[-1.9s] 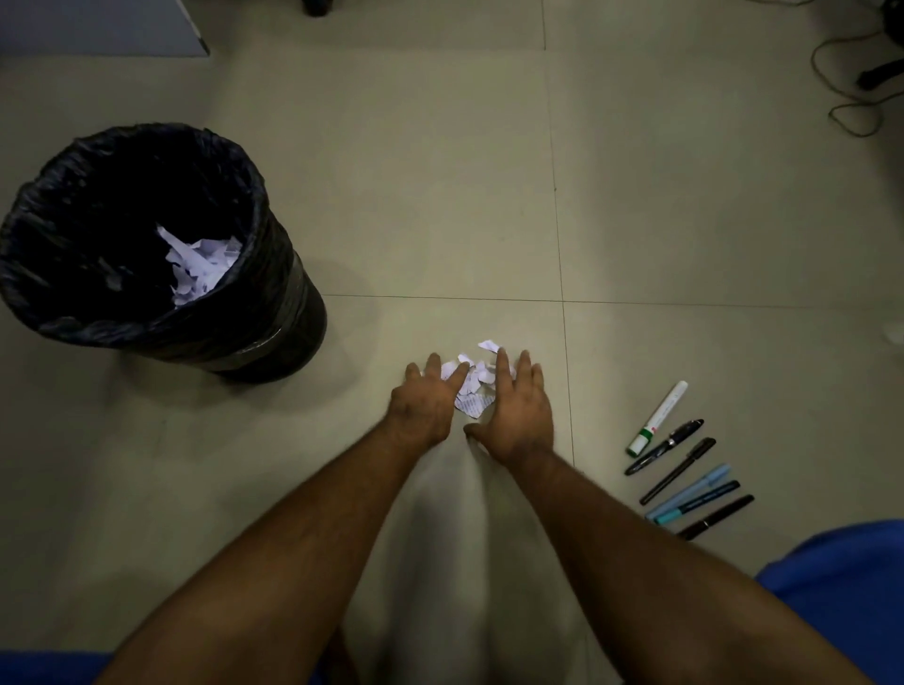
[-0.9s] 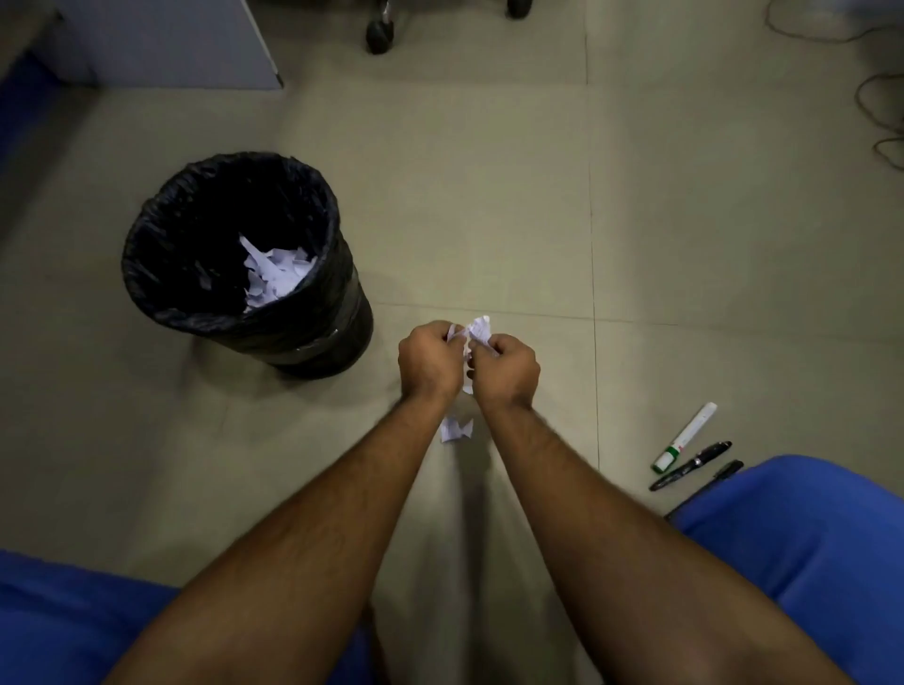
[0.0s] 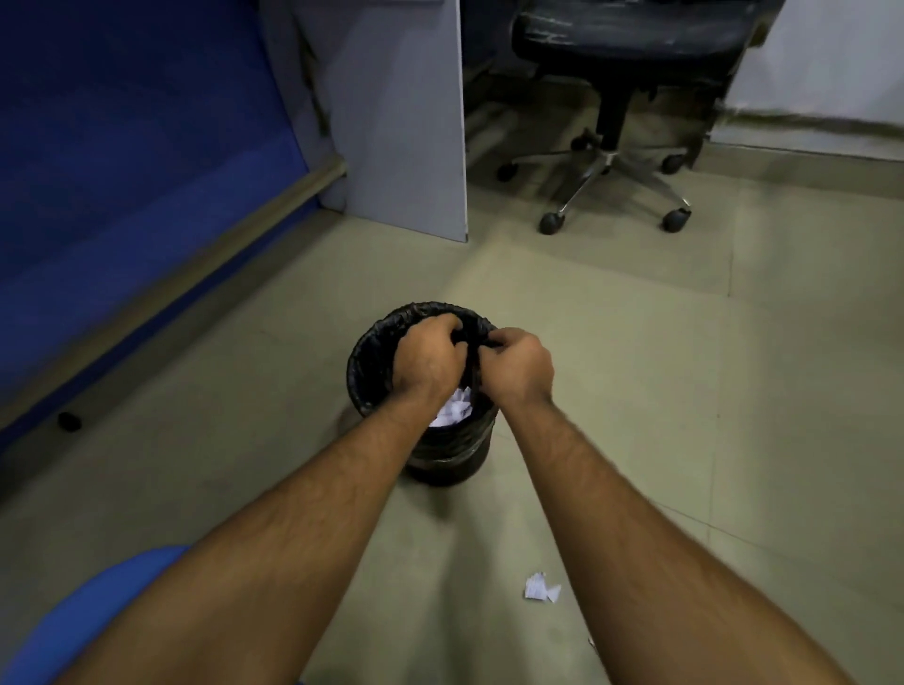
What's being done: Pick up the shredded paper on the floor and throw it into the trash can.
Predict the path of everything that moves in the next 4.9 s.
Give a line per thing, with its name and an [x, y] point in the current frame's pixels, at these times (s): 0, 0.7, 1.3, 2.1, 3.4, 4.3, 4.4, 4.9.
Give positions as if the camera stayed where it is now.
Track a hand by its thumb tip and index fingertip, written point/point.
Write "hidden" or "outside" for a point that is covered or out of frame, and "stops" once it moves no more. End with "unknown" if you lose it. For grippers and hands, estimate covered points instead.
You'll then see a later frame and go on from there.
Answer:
small white paper scrap: [626, 540] [626, 540] [622, 539] [595, 544] hidden hidden hidden hidden
torn white paper pieces: [541, 589] [560, 573] [575, 559] [571, 555] hidden hidden hidden hidden
left hand: [462, 342]/[462, 331] [563, 582]/[548, 554] [570, 569]/[570, 534] [562, 547]/[565, 549] [539, 440]/[542, 438] [539, 580]/[536, 524] stops
right hand: [485, 351]/[484, 338] [598, 615]/[635, 611] [631, 559]/[623, 548] [600, 544]/[595, 552] [563, 449]/[558, 448] [569, 568]/[561, 570] [570, 565]/[564, 568] [570, 563]/[566, 562]

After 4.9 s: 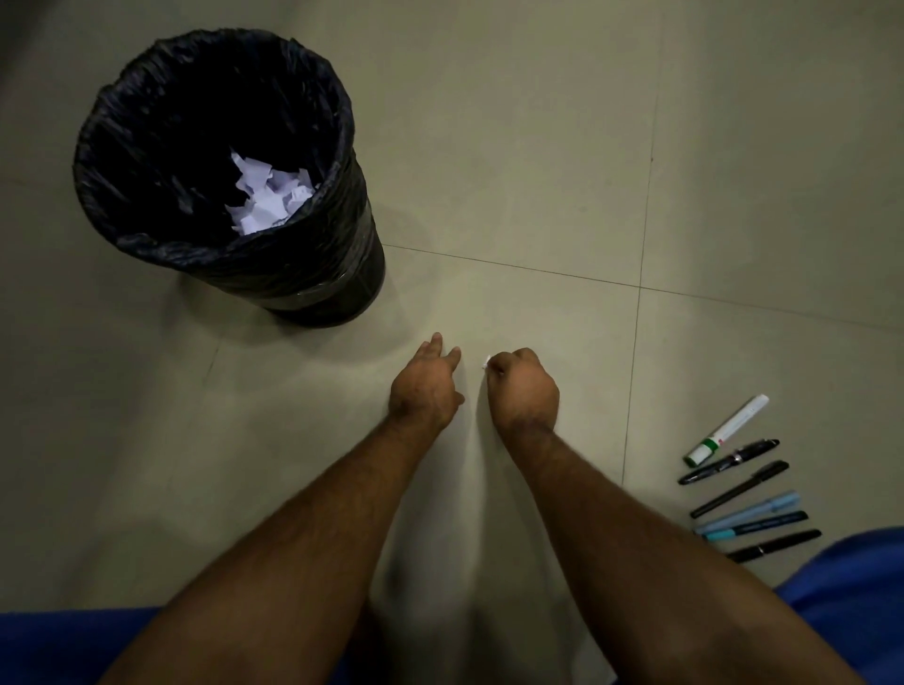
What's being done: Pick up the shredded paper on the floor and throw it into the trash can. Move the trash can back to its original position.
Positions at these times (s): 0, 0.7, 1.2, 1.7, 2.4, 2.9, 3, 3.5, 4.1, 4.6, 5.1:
tiny white paper scrap: [486, 363] [488, 367] [443, 319] [344, 216] hidden hidden hidden hidden hidden hidden hidden
trash can with black liner: [229, 174] [229, 174] [229, 174] [229, 174] [237, 175] [16, 168] outside outside outside stops
left hand: [463, 390]/[452, 336] [464, 391]/[453, 336] [464, 393]/[453, 336] [359, 292]/[361, 300] [261, 251]/[212, 248] [9, 214]/outside outside outside outside unknown
right hand: [496, 364]/[493, 364] [487, 374]/[496, 362] [495, 366]/[496, 372] [369, 223]/[367, 222] [285, 189]/[317, 150] [38, 151]/[62, 128] [1, 151]/[25, 124] outside outside unknown

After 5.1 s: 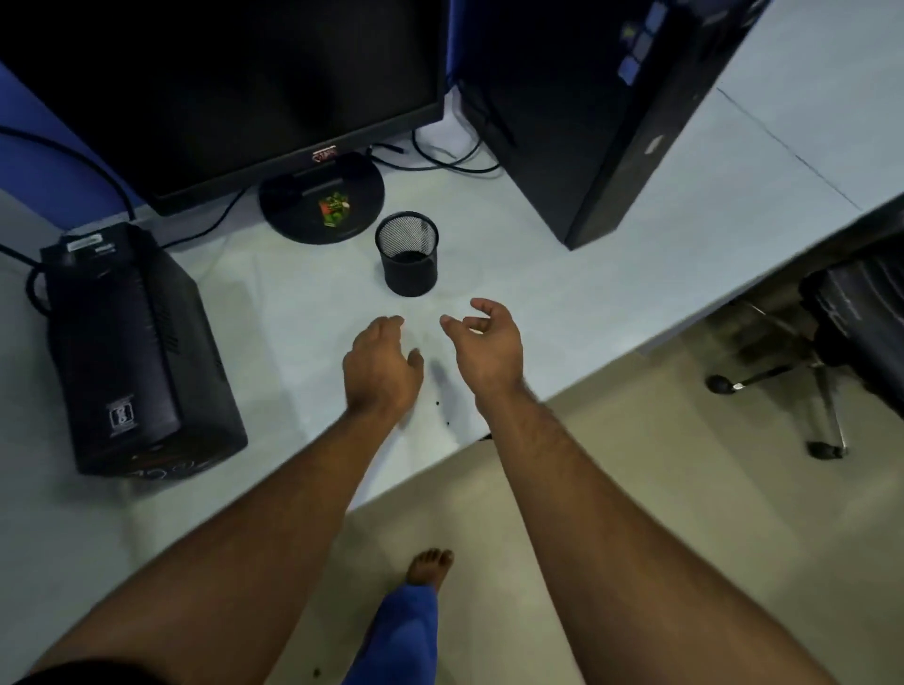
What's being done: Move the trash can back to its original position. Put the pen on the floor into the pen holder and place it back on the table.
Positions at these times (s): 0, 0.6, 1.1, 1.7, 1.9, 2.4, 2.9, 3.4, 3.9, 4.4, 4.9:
black mesh pen holder: [408, 254] [409, 246] [520, 344] outside outside outside outside outside outside outside outside
left hand: [412, 343]/[392, 316] [411, 326]/[385, 304] [457, 376]/[447, 355] outside outside outside outside outside outside outside outside
right hand: [443, 316]/[468, 303] [387, 262]/[431, 232] [491, 356]/[543, 319] outside outside outside outside outside outside outside outside

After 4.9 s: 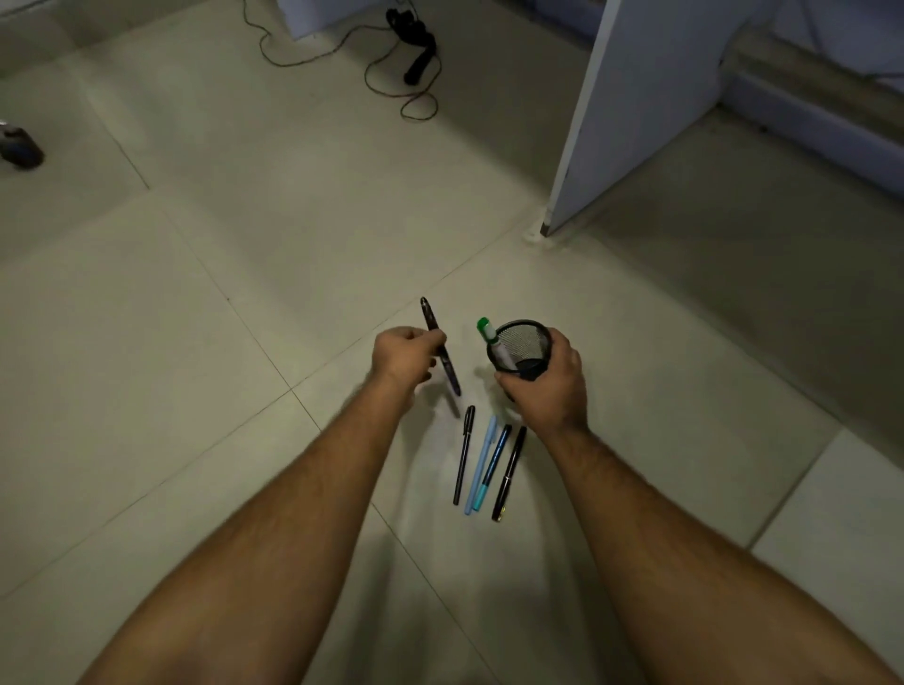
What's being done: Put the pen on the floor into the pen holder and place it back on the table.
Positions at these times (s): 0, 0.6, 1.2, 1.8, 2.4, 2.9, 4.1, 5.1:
black mesh pen holder: [520, 353] [514, 352] [530, 361] [529, 361] [536, 377] [539, 376] [556, 382] [565, 380]
thick black pen with silver trim: [441, 346] [553, 345] stops
slim black pen: [463, 455] [463, 455] [458, 363] [553, 357] stops
light blue pen: [480, 465] [480, 465] [480, 465] [480, 465] [481, 450] [496, 331] [552, 354] [552, 354]
dark pen with turquoise end: [492, 468] [492, 468] [492, 468] [492, 468] [492, 468] [492, 468] [498, 377] [542, 364]
left hand: [440, 336]/[437, 344] [465, 349]/[466, 341] [464, 348]/[455, 355] [467, 373]/[470, 362] [487, 436]/[473, 434] [488, 307]/[479, 303] [497, 373]/[495, 380] [508, 468]/[499, 455]
right hand: [496, 374]/[545, 333] [487, 365]/[537, 326] [506, 371]/[552, 341] [506, 374]/[550, 344] [513, 389]/[553, 359] [512, 389]/[554, 358] [530, 391]/[573, 364] [536, 387]/[583, 360]

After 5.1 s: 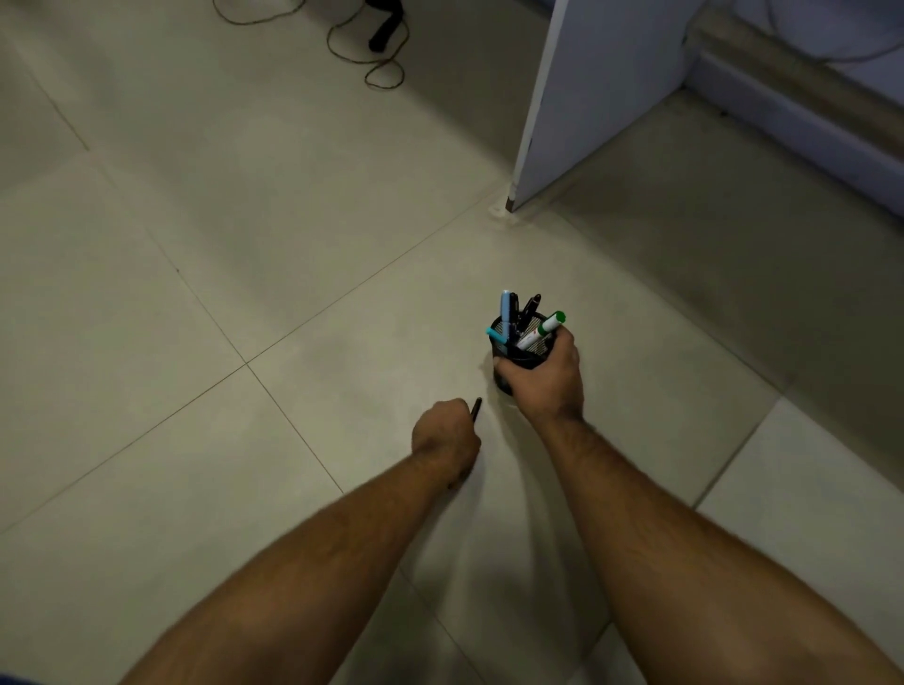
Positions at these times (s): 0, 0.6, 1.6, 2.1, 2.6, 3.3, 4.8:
black mesh pen holder: [523, 350] [508, 337] hidden hidden hidden hidden hidden
black pen with gold trim: [468, 435] [471, 322] hidden hidden hidden hidden hidden
left hand: [467, 438]/[459, 426] [480, 332]/[479, 320] unknown
right hand: [494, 357]/[541, 331] [477, 342]/[526, 320] unknown

